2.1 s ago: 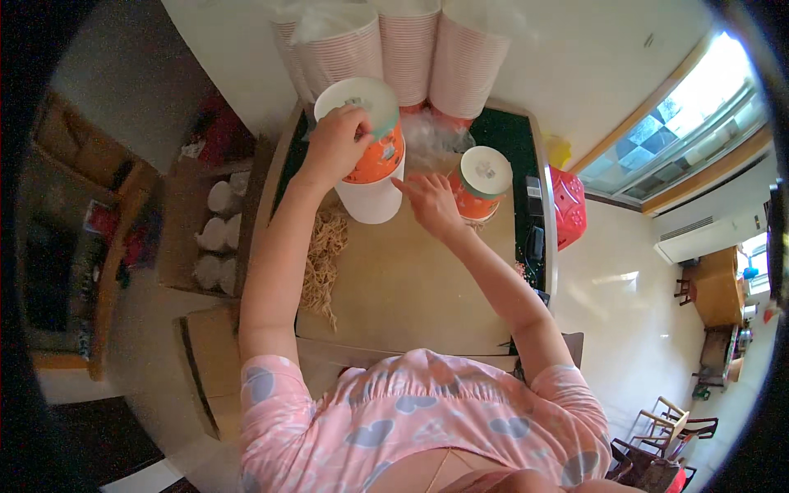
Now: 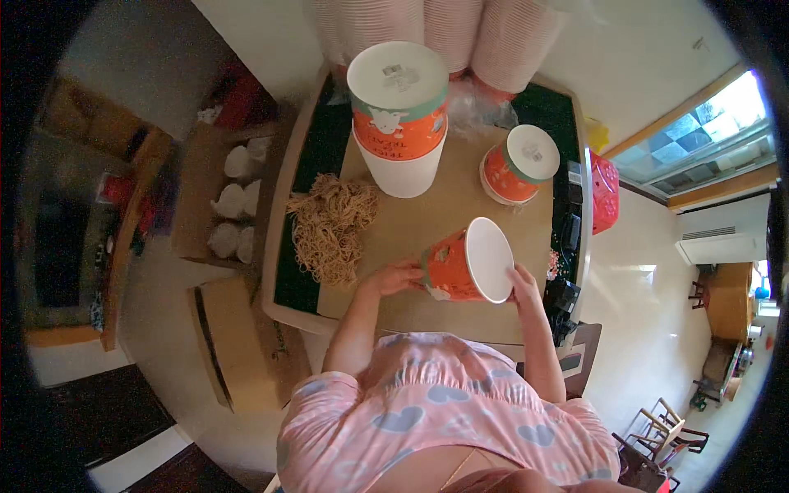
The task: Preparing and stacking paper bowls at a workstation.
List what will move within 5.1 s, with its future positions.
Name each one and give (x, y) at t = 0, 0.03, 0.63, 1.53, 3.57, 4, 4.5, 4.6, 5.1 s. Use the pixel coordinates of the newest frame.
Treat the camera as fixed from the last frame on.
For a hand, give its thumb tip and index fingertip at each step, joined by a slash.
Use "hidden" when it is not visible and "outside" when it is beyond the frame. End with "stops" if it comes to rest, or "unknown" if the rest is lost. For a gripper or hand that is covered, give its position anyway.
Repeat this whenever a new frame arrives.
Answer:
orange paper bowl with white interior: (469, 261) (470, 260) (469, 264) (470, 267) (470, 267) (458, 259) (439, 259) (440, 257) (446, 255)
piece of tan twine: hidden hidden hidden (316, 199) (502, 304) (482, 335) (474, 333) stops
left hand: (416, 267)/(423, 261) (419, 267)/(425, 261) (359, 188)/(354, 185) (304, 155)/(304, 163) (480, 332)/(480, 327) (456, 270)/(458, 264) (456, 280)/(458, 272) stops
right hand: (508, 270)/(504, 266) (507, 272)/(506, 264) (499, 279)/(506, 262) (512, 279)/(516, 266) (507, 308)/(506, 310) (484, 277)/(483, 280) (466, 276)/(466, 273) stops

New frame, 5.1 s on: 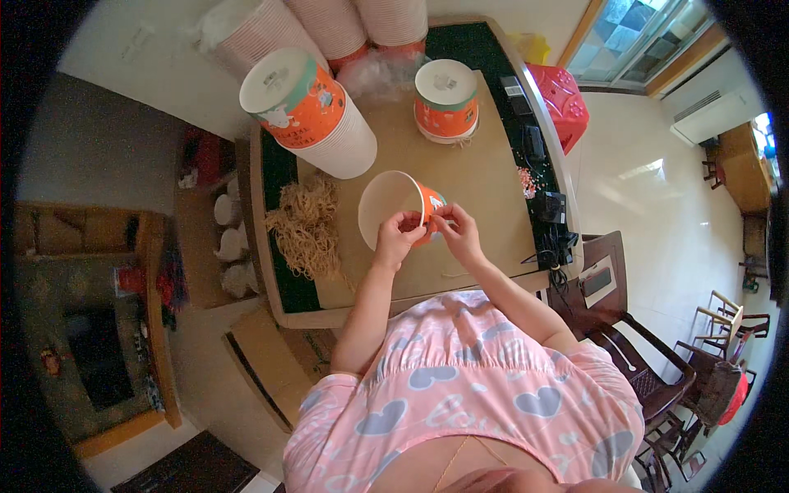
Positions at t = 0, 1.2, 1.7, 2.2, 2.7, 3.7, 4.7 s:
piece of tan twine: (461, 274) (464, 272) (464, 273) (473, 265) (473, 253) (464, 272) (464, 273)
right hand: (434, 218)/(434, 216) (441, 217)/(443, 211) (445, 218)/(446, 213) (447, 224)/(445, 219) (465, 214)/(464, 216) (434, 212)/(434, 208) (436, 211)/(436, 208)

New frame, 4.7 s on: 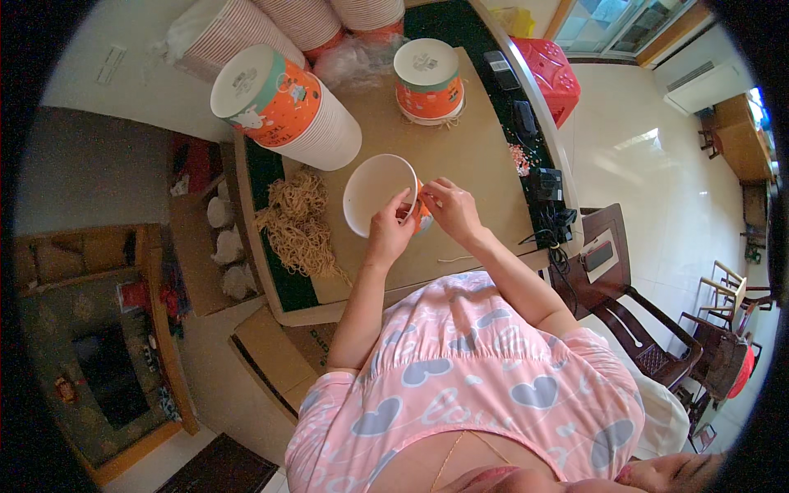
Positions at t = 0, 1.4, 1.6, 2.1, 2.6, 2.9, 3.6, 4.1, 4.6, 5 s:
orange paper bowl with white interior: (385, 195) (396, 208) stops
piece of tan twine: (459, 259) (472, 240) (472, 239) (470, 241) (429, 210) (429, 220) (429, 213) stops
left hand: (412, 214)/(407, 191) (423, 203)/(422, 203) (418, 207)/(416, 210) (418, 208)/(419, 211) (419, 208)/(419, 211) (422, 210)/(426, 213) (418, 209)/(419, 213) (410, 211)/(411, 214) stops
right hand: (425, 198)/(424, 195) (453, 205)/(452, 200) (459, 210)/(461, 207) (460, 208)/(461, 215) (476, 220)/(468, 211) (385, 317)/(367, 303) (442, 251)/(433, 229) (441, 248)/(432, 217) (435, 229)/(428, 210) (434, 227)/(431, 217)

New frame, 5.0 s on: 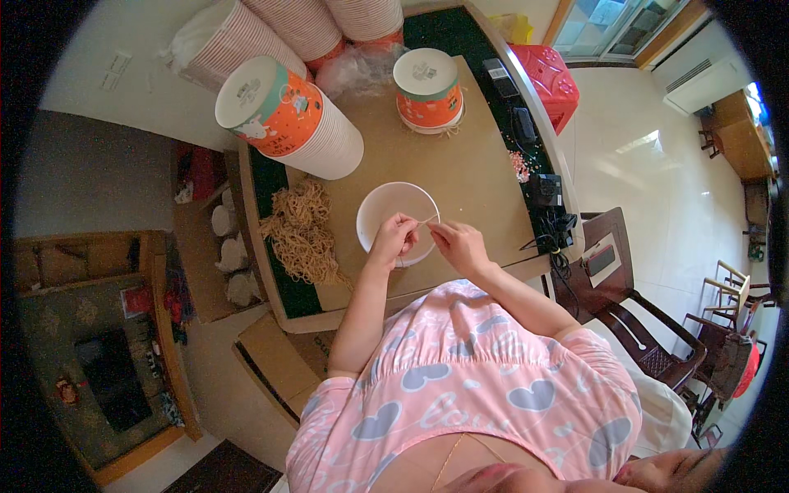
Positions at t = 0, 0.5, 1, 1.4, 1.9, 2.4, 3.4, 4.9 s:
left hand: (414, 221)/(414, 224) (415, 221)/(415, 225) (416, 221)/(415, 226) (415, 221)/(421, 221) (426, 222)/(433, 225) (427, 225)/(434, 226) (428, 220)/(434, 225) (433, 220)/(435, 217)
right hand: (436, 234)/(432, 224) (432, 233)/(428, 222) (429, 229)/(428, 225) (439, 233)/(441, 230) stops

